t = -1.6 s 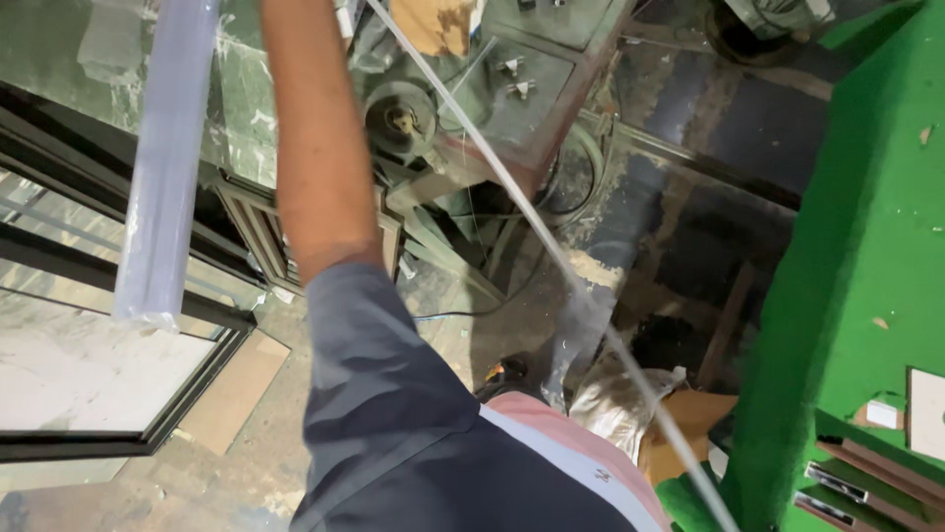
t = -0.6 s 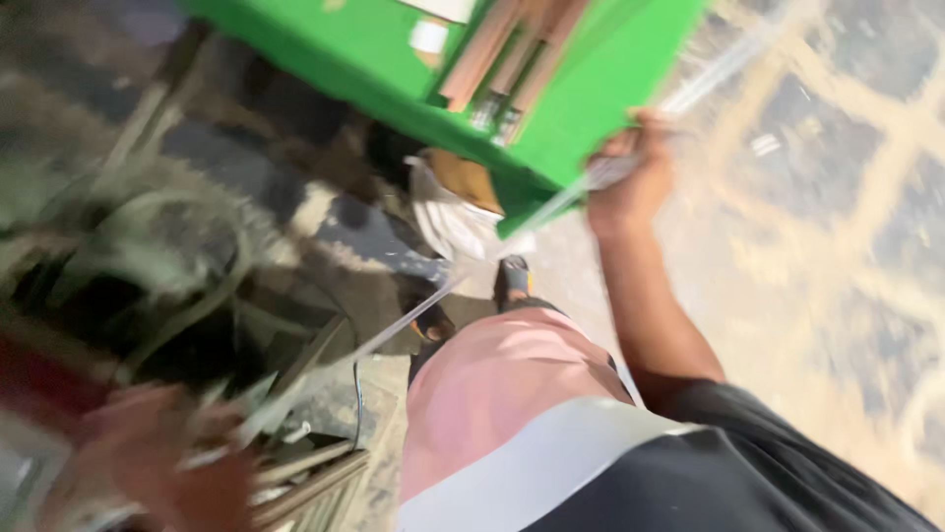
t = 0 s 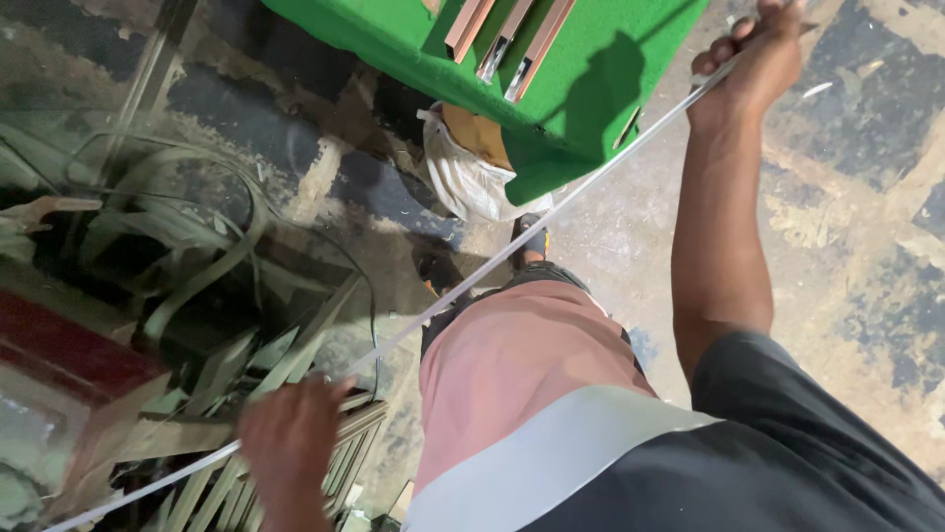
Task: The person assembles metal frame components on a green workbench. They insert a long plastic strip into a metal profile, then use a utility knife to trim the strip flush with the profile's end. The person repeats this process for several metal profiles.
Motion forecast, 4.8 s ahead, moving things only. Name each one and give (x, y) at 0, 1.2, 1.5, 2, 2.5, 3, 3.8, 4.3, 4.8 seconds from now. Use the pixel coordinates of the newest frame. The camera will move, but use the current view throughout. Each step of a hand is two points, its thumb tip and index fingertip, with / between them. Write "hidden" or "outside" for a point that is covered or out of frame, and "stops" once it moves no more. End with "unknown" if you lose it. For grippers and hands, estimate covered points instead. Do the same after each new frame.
long translucent plastic strip: (443, 303) (357, 354) (365, 346) (318, 353) (342, 339) (394, 313) (353, 378) (352, 353) (470, 198)
utility knife blade: (797, 30) (494, 175) (497, 174) (504, 151) (537, 162) outside (620, 24) (601, 23) (572, 18)
long copper-coloured metal profile with end bracket: (542, 44) (542, 44) (542, 44) (542, 44) (542, 44) (547, 35) (569, 52) (562, 24) outside
left hand: (344, 382)/(318, 384) (278, 440)/(250, 446) (289, 429)/(263, 432) (388, 312)/(381, 319) (446, 223)/(449, 215) (493, 146)/(483, 163) (542, 145)/(534, 164) (512, 170)/(502, 185) (458, 225)/(460, 236)
right hand: (794, 7)/(763, 7) (475, 159)/(456, 177) (475, 166)/(463, 178) (491, 107)/(471, 129) (515, 114)/(512, 131) outside (583, 37)/outside (563, 34)/outside (535, 35)/outside

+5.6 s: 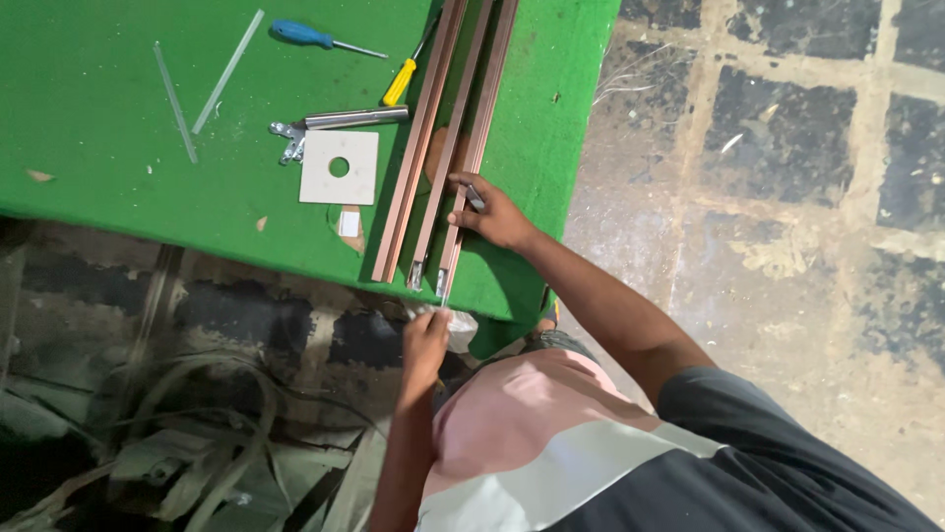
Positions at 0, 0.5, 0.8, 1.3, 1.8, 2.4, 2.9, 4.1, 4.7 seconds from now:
long translucent plastic strip: (444, 301) (430, 331) (439, 298) (440, 289) (435, 304) (436, 301) (435, 299) (374, 475) (357, 474)
utility knife blade: (474, 198) (472, 194) (471, 188) (465, 186) (462, 190) (463, 194) (465, 186) (469, 273) (459, 267)
long copper-coloured metal profile with end bracket: (483, 126) (487, 89) (485, 81) (489, 69) (495, 57) (500, 58) (498, 41) (428, 217) (428, 217)
left hand: (444, 315)/(449, 335) (426, 363)/(426, 380) (435, 318)/(437, 337) (439, 299)/(444, 322) (430, 327)/(431, 345) (436, 320)/(439, 335) (443, 324)/(441, 319) (473, 372)/(475, 371) (448, 277)/(441, 287)
right hand: (445, 220)/(447, 176) (446, 213)/(447, 171) (447, 204)/(447, 169) (444, 203)/(446, 174) (441, 207)/(443, 178) (442, 209)/(443, 181) (441, 201)/(441, 173) (484, 277)/(469, 262) (472, 276)/(456, 268)

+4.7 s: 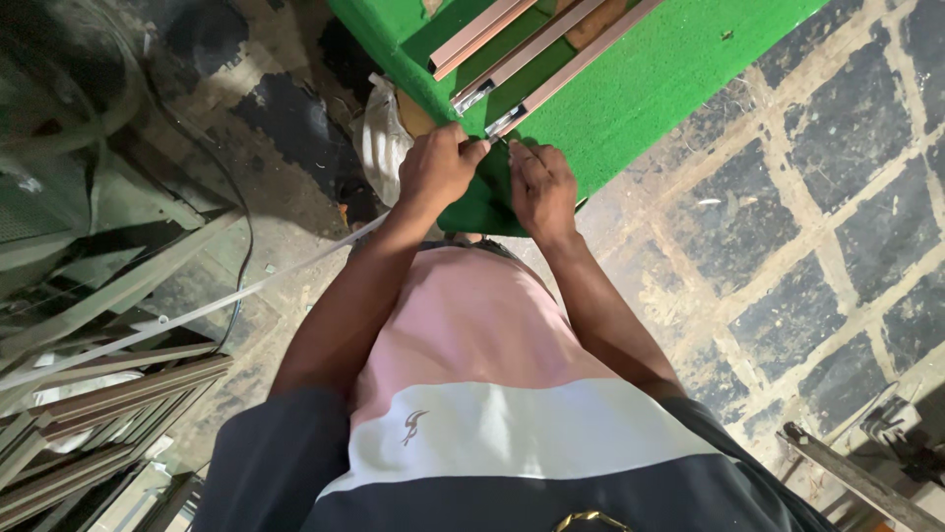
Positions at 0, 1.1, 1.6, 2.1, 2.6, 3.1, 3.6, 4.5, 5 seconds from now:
long translucent plastic strip: (266, 281) (268, 299) (271, 307) (254, 316) (232, 280) (204, 232) (237, 209) (281, 162) (284, 158)
utility knife blade: (511, 145) (491, 164) (481, 172) (484, 170) (538, 173) (572, 134) (550, 107) (537, 96) (536, 93)
long copper-coloured metal profile with end bracket: (583, 59) (583, 59) (583, 59) (583, 59) (583, 59) (600, 76) (686, 21) outside outside
left hand: (487, 144)/(467, 148) (478, 170)/(469, 177) (476, 184)/(472, 185) (475, 183)/(472, 185) (454, 207)/(445, 192) (470, 165)/(516, 124) (476, 164)/(499, 131) (465, 148)/(487, 127) (469, 145)/(491, 125)
right hand: (515, 163)/(510, 143) (505, 187)/(490, 170) (491, 194)/(478, 172) (495, 195)/(483, 173) (547, 187)/(544, 169) (573, 147)/(576, 120) (551, 116)/(550, 106) (520, 116)/(542, 103) (527, 110)/(545, 99)

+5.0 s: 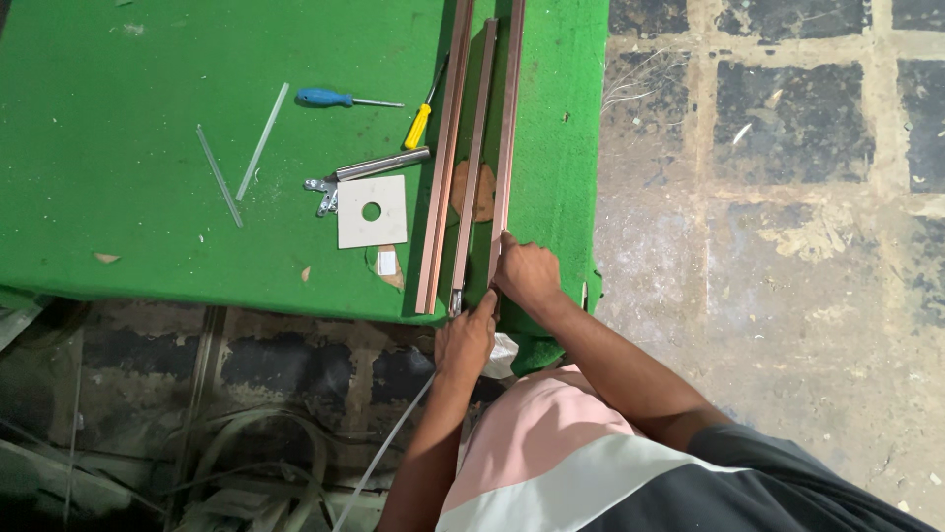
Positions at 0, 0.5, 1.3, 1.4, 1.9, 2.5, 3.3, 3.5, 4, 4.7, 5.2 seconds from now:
long translucent plastic strip: (393, 436) (391, 487) outside outside outside outside outside outside outside outside outside
utility knife blade: (501, 248) (526, 246) (543, 266) (543, 265) (536, 263) (389, 285) stops
long copper-coloured metal profile with end bracket: (509, 118) (445, 292) stops
long copper-coloured metal profile: (447, 133) (447, 133) (447, 133) (447, 133) (447, 133) (432, 220) (430, 206) stops
left hand: (490, 319)/(491, 294) (480, 334)/(468, 298) (431, 326)/(423, 331) (431, 324)/(423, 328) (433, 323)/(424, 326) (432, 312)/(435, 318) (423, 354)/(430, 368) (429, 327)/(441, 338) (414, 366)/(420, 380) (422, 334)/(425, 348) (405, 405)/(416, 423)
right hand: (505, 263)/(510, 244) (533, 262)/(532, 234) (549, 276)/(547, 256) (551, 277)/(548, 258) (545, 277)/(543, 256) (425, 290)/(399, 288) (420, 295)/(406, 294) stops

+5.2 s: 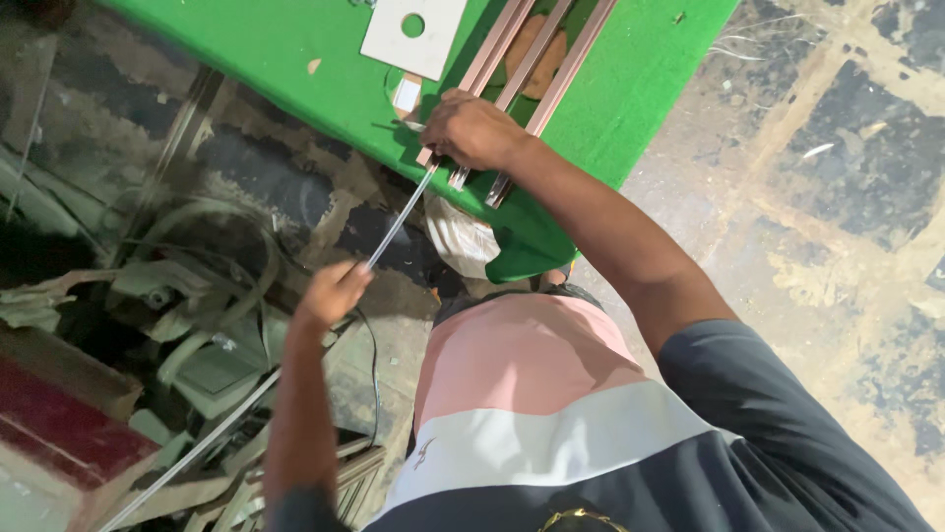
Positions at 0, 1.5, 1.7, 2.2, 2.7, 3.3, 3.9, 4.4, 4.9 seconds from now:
long translucent plastic strip: (273, 378) (422, 179) (391, 228) (417, 186) (424, 169) (435, 170) (439, 163) (420, 171) (409, 166)
utility knife blade: (413, 127) (409, 122) (406, 121) (412, 116) (412, 114) (430, 108) (432, 102) (417, 100) (407, 86)
long copper-coloured metal profile: (490, 56) (509, 19) (514, 4) outside outside outside outside outside (453, 46)
left hand: (375, 253)/(378, 274) (421, 186)/(423, 206) (379, 252)/(385, 267) (410, 199)/(415, 214) (422, 174)/(428, 188) (430, 178)/(437, 192) (434, 171)/(443, 186) (419, 179)/(425, 195) (402, 173)/(408, 185)
right hand: (438, 154)/(425, 145) (435, 148)/(421, 141) (431, 146)/(418, 141) (434, 144)/(419, 135) (437, 141)/(422, 133) (456, 135)/(438, 128) (453, 130)/(438, 123) (443, 123)/(427, 119) (424, 120)/(409, 105)

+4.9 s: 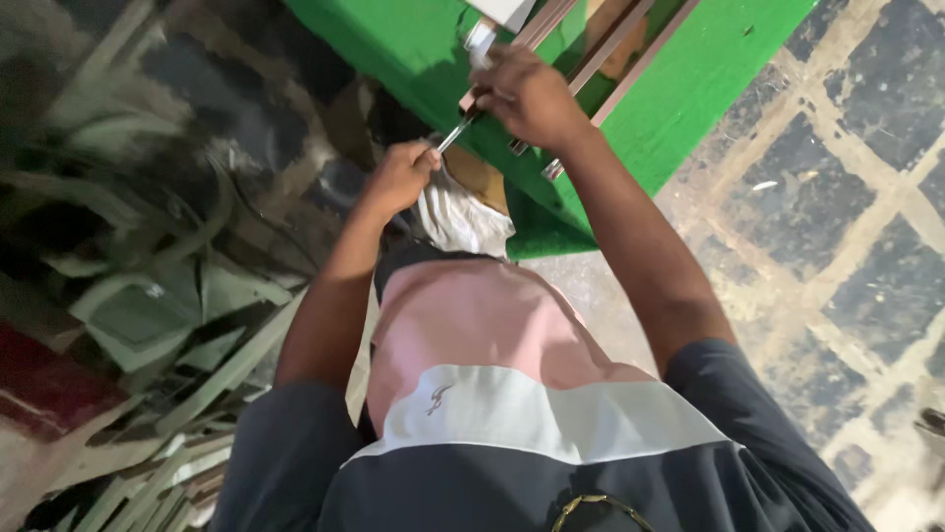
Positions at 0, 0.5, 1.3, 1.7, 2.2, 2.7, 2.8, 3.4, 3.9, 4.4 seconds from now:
long translucent plastic strip: (447, 140) (472, 139) (466, 139) (470, 141) (472, 146) (452, 156) (371, 176) (401, 130) (428, 99) (424, 107)
utility knife blade: (480, 56) (529, 158) (494, 138) (491, 140) (485, 147) (479, 139) (480, 138) (540, 127) (539, 85) (525, 93)
long copper-coloured metal profile: (539, 27) (526, 70) (516, 95) (516, 95) (516, 95) (516, 95) (516, 95) (528, 84) (551, 59) (563, 40)
left hand: (440, 146)/(441, 160) (476, 140)/(473, 144) (471, 140)/(476, 142) (476, 141)/(480, 141) (483, 143)/(482, 151) (457, 134)/(458, 133) (416, 132)/(417, 136) (454, 161)/(465, 122) (474, 145)/(511, 110) (468, 146)/(499, 121)
right hand: (489, 96)/(478, 77) (528, 169)/(528, 153) (501, 157)/(500, 145) (504, 162)/(499, 142) (501, 165)/(491, 147) (489, 165)/(478, 140) (490, 163)/(479, 138) (542, 145)/(548, 120) (539, 96)/(540, 96) (516, 106)/(526, 106)

